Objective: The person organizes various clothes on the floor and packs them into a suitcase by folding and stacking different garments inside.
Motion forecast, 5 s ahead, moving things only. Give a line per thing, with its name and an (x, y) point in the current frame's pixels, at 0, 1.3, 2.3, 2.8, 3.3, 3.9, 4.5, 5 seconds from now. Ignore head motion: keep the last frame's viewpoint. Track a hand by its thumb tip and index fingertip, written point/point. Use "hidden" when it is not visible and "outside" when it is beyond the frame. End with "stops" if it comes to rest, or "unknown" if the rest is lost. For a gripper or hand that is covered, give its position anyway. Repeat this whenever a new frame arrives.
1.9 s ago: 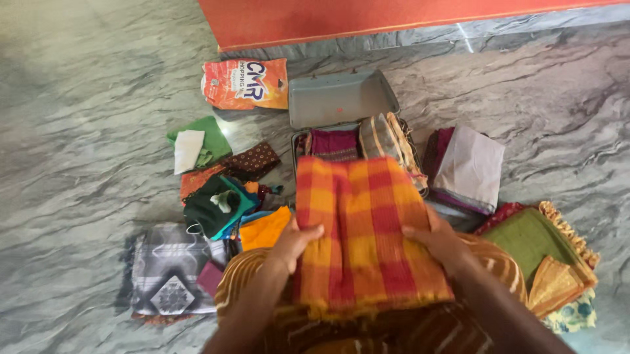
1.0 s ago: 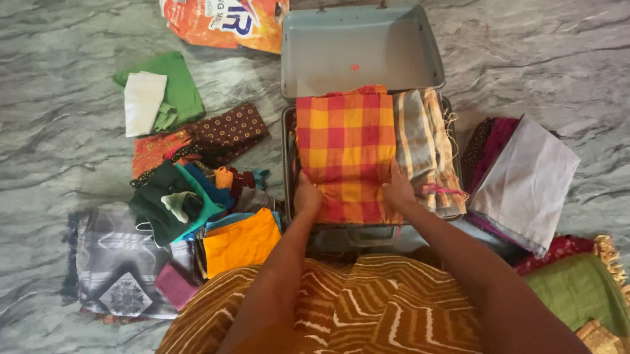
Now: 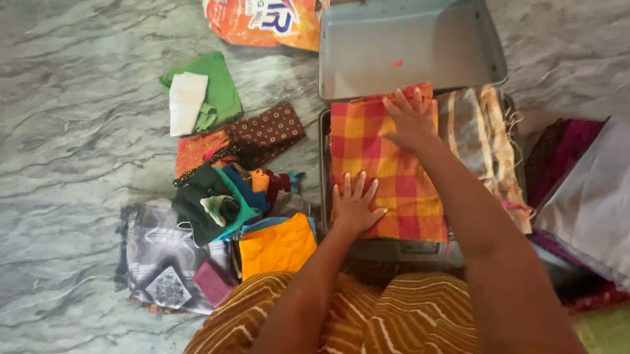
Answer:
green saree with gold border: (605, 332) (605, 332) (605, 332) (605, 332) (605, 332) (605, 332) outside outside
left hand: (385, 210)/(375, 178) (384, 212)/(376, 179) (388, 217)/(380, 192) (454, 250)/(446, 247) outside outside outside outside
right hand: (381, 132)/(387, 98) (384, 113)/(382, 105) (542, 332)/(550, 315) outside outside (566, 346)/(590, 325) outside/(626, 345) (548, 349)/(582, 334)

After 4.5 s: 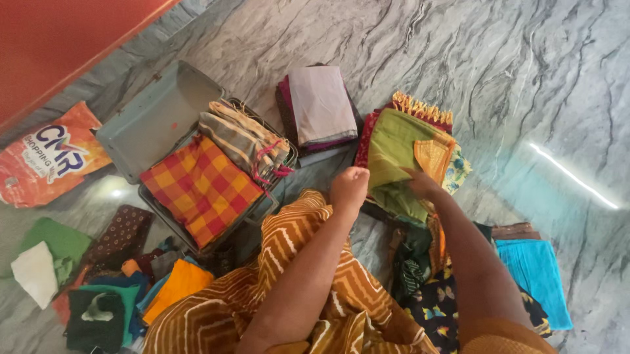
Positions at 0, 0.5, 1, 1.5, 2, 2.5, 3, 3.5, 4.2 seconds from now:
green saree with gold border: (409, 159) (409, 159) (405, 149) (427, 174) (403, 209) (254, 263) (190, 254) (190, 212) (237, 156)
left hand: (367, 171)/(364, 172) (374, 173)/(371, 173) (369, 168)/(367, 171) (363, 173)/(360, 176) (348, 174)/(384, 185) (204, 244)/(253, 212) (143, 258)/(175, 224) (124, 226)/(147, 200) (237, 193)/(224, 190)
right hand: (404, 184)/(398, 167) (382, 205)/(382, 181) (395, 188)/(393, 170) (443, 172)/(438, 167) (406, 221)/(394, 209) (313, 338)/(254, 330) (214, 186)/(211, 188) (216, 181)/(215, 179) (269, 163)/(262, 135)

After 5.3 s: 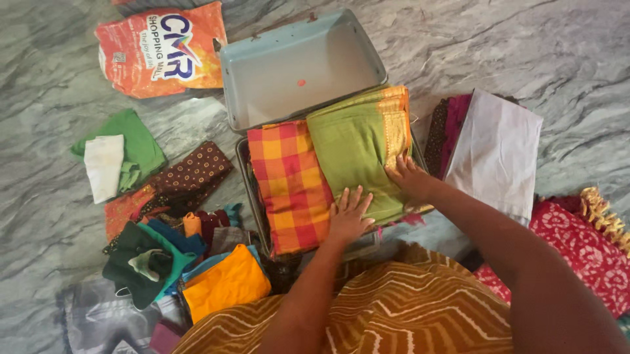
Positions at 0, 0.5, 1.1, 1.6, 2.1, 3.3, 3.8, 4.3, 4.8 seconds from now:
green saree with gold border: (364, 152) (361, 151) (363, 148) (383, 147) stops
red cloth with white print: (576, 248) (576, 248) (576, 248) (576, 248) (547, 258) (576, 252) (571, 257) (553, 234) (338, 75)
left hand: (372, 223)/(369, 195) (374, 221)/(372, 192) (372, 218)/(366, 191) (366, 245)/(359, 217) (361, 275)/(359, 245) (365, 269)/(360, 234) (365, 272)/(359, 236) (368, 278)/(368, 247) (315, 213)/(324, 213)
right hand: (408, 213)/(385, 166) (404, 207)/(389, 174) (402, 207)/(391, 171) (441, 245)/(451, 217) (480, 281)/(522, 266) (579, 297)/(579, 299) (597, 294)/(582, 286) outside/(617, 217) (365, 128)/(363, 118)

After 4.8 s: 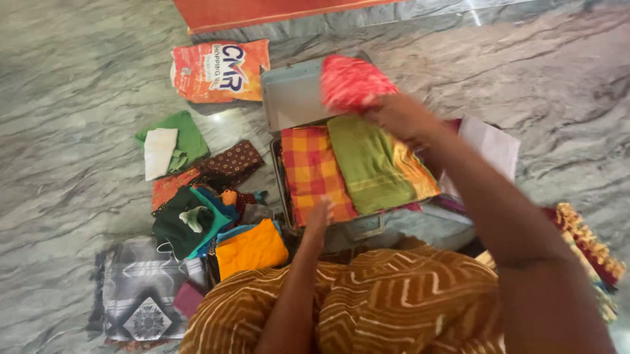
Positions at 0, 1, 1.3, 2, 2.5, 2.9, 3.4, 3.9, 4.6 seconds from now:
red cloth with white print: (354, 87) (310, 161) (310, 162) (311, 161) (310, 161) (312, 163) (309, 160) (317, 156) (317, 156)
left hand: (327, 201)/(333, 204) (289, 210)/(277, 203) (303, 206)/(281, 195) (313, 211)/(297, 194) (298, 153)/(286, 139) (305, 155)/(290, 138) (316, 204)/(303, 186) stops
right hand: (372, 120)/(371, 115) (303, 212)/(302, 198) (326, 203)/(317, 170) (328, 209)/(321, 175) (327, 210)/(319, 176) (325, 209)/(320, 175) (323, 209)/(319, 177) (378, 225)/(354, 201) (437, 235)/(447, 212)

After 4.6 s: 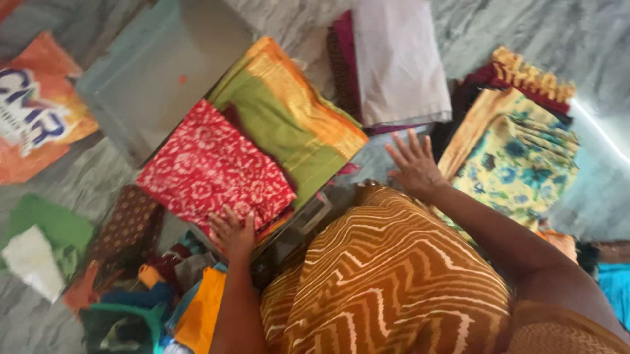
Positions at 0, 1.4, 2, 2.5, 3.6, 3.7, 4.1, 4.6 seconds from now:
yellow cloth with blue flowers: (512, 162) (519, 164) (561, 199) outside hidden hidden hidden hidden
left hand: (253, 216)/(224, 204) (248, 214)/(219, 202) (263, 223)/(244, 206) outside outside outside outside unknown
right hand: (390, 175)/(388, 145) (494, 181)/(487, 179) (579, 178)/(555, 152) outside unknown

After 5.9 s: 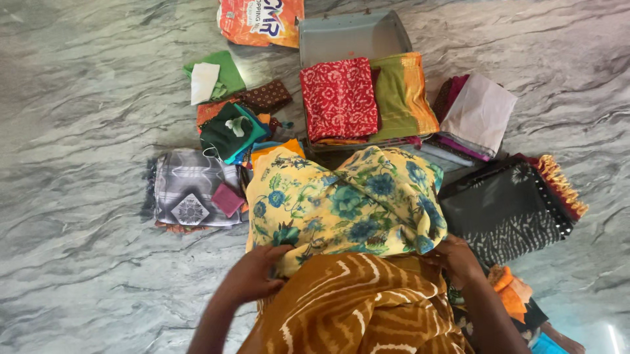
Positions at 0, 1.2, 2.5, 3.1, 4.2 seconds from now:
yellow cloth with blue flowers: (345, 205) (347, 201) (346, 203) (345, 204) (362, 203)
left hand: (279, 285)/(289, 247) (354, 180)/(370, 161) (277, 257)/(286, 243) (286, 244)/(290, 232) (289, 249)/(294, 238)
right hand: (433, 243)/(427, 240) (428, 237)/(422, 237) (437, 235)/(433, 240) (459, 223)/(439, 220) (459, 206)/(455, 201)

